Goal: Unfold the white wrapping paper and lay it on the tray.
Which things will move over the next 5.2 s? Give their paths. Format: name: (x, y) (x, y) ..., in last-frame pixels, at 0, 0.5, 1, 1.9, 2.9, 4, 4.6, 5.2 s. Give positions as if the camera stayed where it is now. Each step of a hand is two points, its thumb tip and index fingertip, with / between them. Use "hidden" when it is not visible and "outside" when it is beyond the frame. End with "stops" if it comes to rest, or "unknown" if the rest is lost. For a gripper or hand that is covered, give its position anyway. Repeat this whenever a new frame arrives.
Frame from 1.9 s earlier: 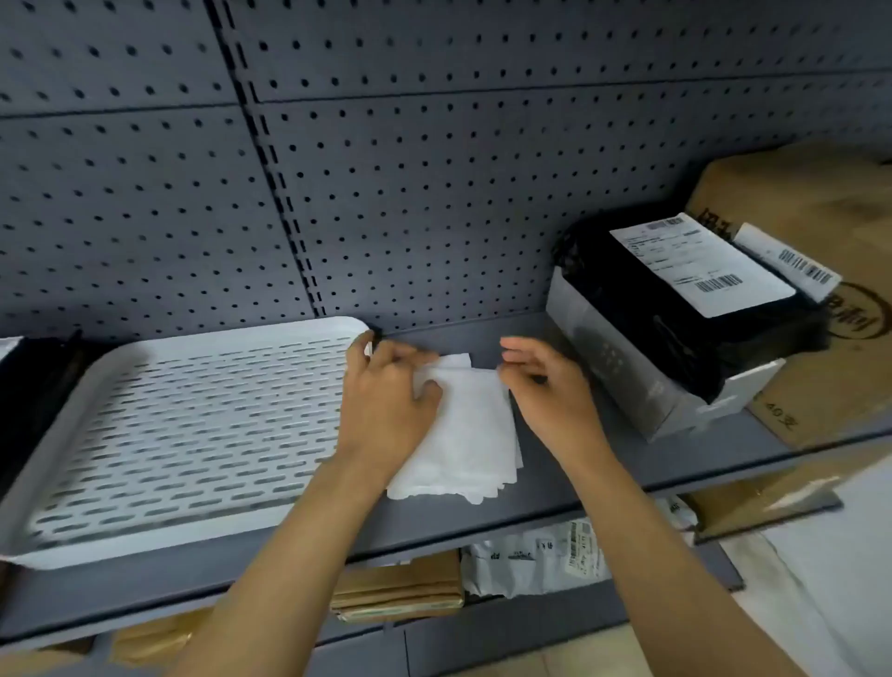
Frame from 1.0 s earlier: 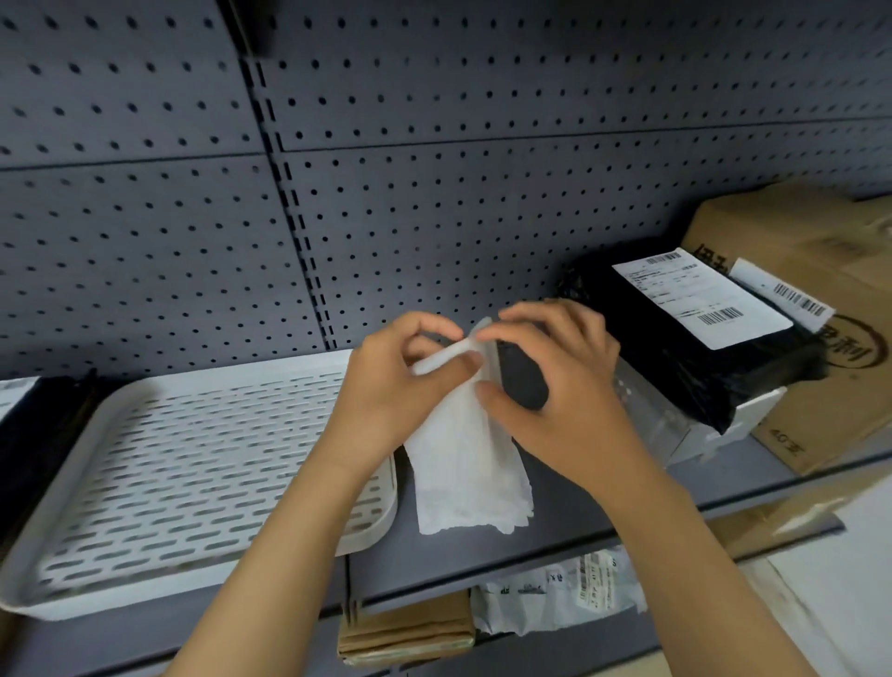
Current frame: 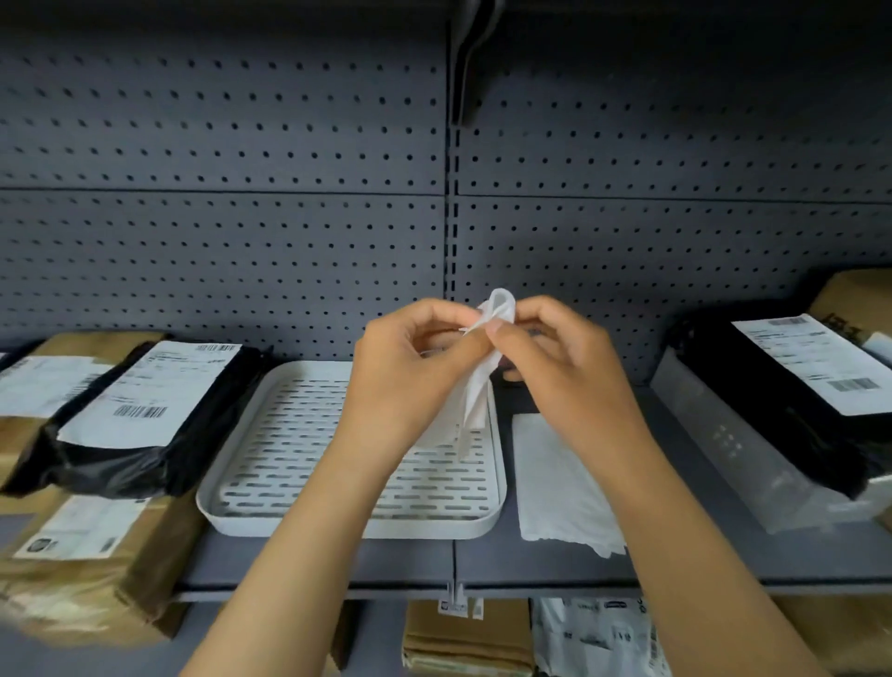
white wrapping paper sheet: (477, 374) (373, 423) (290, 421) (289, 365) (335, 388) (361, 474) (366, 477) (330, 452)
left hand: (499, 327)/(487, 332) (346, 334)/(346, 331) (263, 323)/(274, 333) (278, 296)/(289, 307) (322, 344)/(286, 360) (306, 398)/(329, 412) (331, 420)/(322, 409) (285, 395)/(286, 352)
right hand: (492, 324)/(486, 332) (431, 321)/(425, 322) (360, 325)/(353, 321) (350, 347)/(325, 313) (442, 330)/(452, 351) (334, 403)/(362, 420) (347, 397)/(362, 415) (411, 380)/(411, 394)

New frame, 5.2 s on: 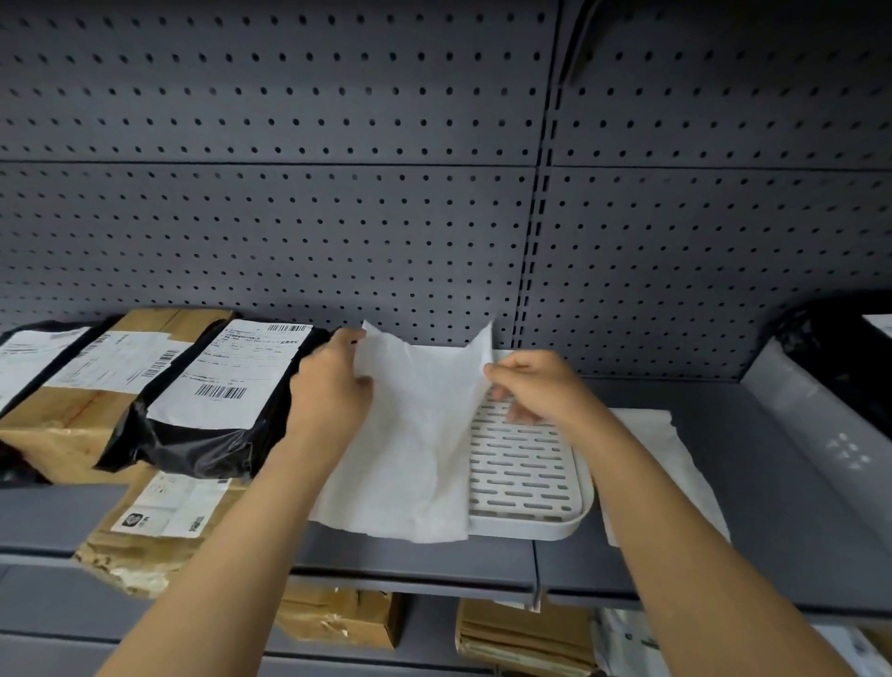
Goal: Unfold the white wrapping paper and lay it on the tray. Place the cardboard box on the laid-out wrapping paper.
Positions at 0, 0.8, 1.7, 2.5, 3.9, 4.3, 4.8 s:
white wrapping paper sheet: (404, 440) (435, 448) (401, 451) stops
wide cardboard box with white label: (105, 391) (105, 391) (105, 391) (105, 391) (23, 322) (120, 307) (384, 331)
left hand: (358, 378)/(358, 334) (432, 391)/(435, 361) (348, 351)/(373, 327) outside outside (18, 227)/(66, 213) (305, 274)/(312, 261)
right hand: (488, 368)/(487, 383) (469, 401)/(470, 366) (400, 338)/(396, 315) (81, 331)/(93, 299) (47, 265)/(57, 254) (156, 244)/(137, 237) (433, 284)/(425, 268)

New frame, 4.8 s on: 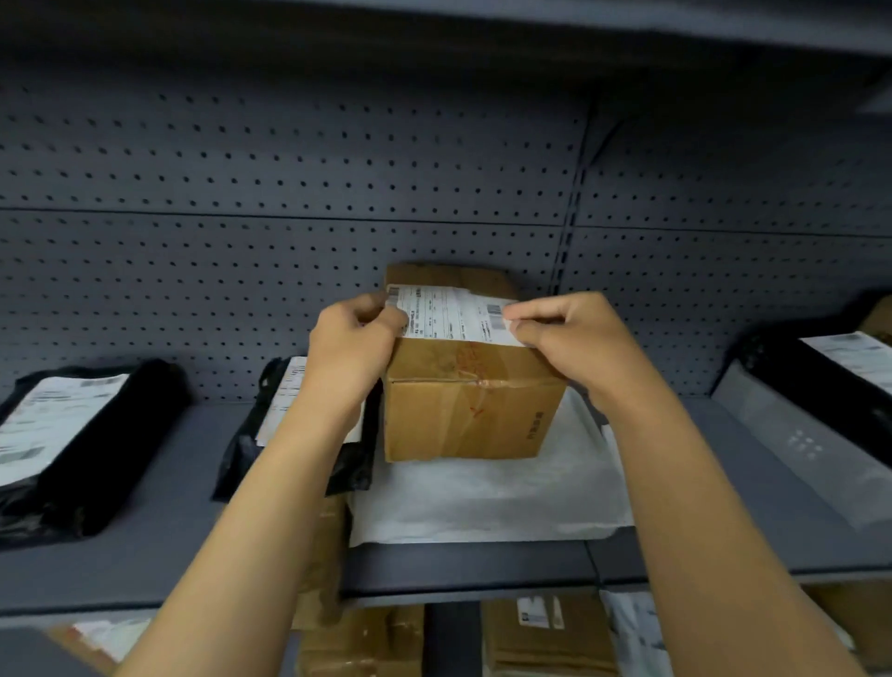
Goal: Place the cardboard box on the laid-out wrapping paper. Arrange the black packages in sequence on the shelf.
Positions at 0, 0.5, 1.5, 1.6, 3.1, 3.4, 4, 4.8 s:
wide cardboard box with white label: (464, 360) (490, 432) (524, 417) stops
black package with white label: (67, 433) (67, 433) (67, 433) (67, 433) (19, 428) outside outside outside
left hand: (399, 314)/(406, 302) (464, 399)/(454, 381) (121, 331)/(145, 310) (44, 340)/(76, 318) outside outside outside outside
right hand: (511, 319)/(500, 307) (542, 404)/(527, 383) (252, 330)/(230, 309) (182, 330)/(162, 307) outside outside outside outside

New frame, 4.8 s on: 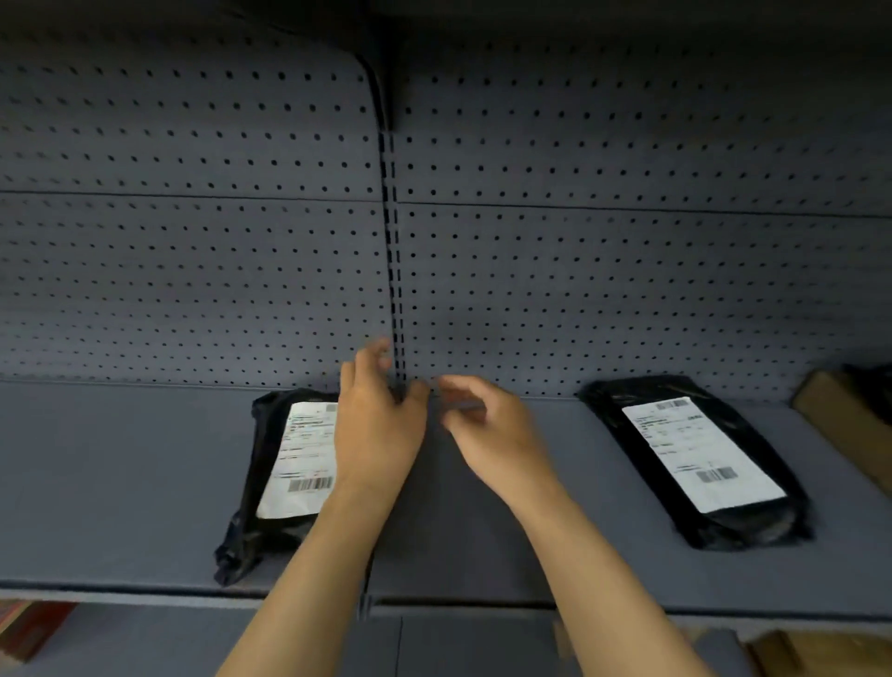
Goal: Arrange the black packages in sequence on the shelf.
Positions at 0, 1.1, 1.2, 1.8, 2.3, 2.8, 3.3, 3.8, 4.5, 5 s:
black package with white label: (701, 458) (700, 464) (697, 462) (637, 421) (457, 443) (350, 440) (322, 458) (287, 453) stops
left hand: (412, 379)/(390, 337) (698, 445)/(669, 420) (698, 444)/(670, 423) (622, 393)/(615, 360) (447, 420)/(440, 388) (318, 413)/(321, 374) (294, 415)/(286, 358) (634, 368)/(629, 335) outside outside
right hand: (446, 412)/(433, 377) (757, 447)/(740, 412) (754, 447)/(735, 415) (710, 396)/(693, 362) (513, 423)/(509, 385) (394, 420)/(399, 376) (369, 426)/(373, 399) (723, 387)/(706, 384) outside outside

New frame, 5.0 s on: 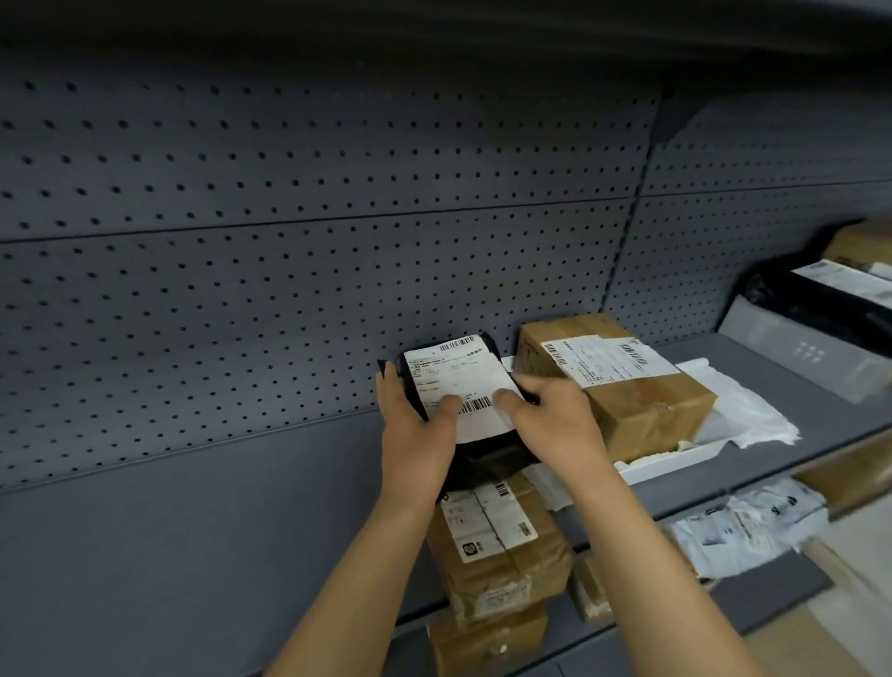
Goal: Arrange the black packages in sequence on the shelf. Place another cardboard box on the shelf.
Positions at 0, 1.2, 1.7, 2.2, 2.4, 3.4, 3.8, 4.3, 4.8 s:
black package with white label: (463, 402) outside outside outside stops
long narrow cardboard box: (488, 519) (488, 519) (488, 519) (488, 519) (488, 519) (467, 478) (368, 473) outside outside
left hand: (459, 392)/(396, 350) outside outside outside (62, 471)/(62, 417) (435, 449)/(432, 430) (319, 435)/(325, 417) outside outside
right hand: (501, 389)/(487, 375) outside outside outside (131, 455)/(152, 395) (493, 434)/(482, 417) (395, 411)/(377, 402) (54, 478)/(30, 468) outside

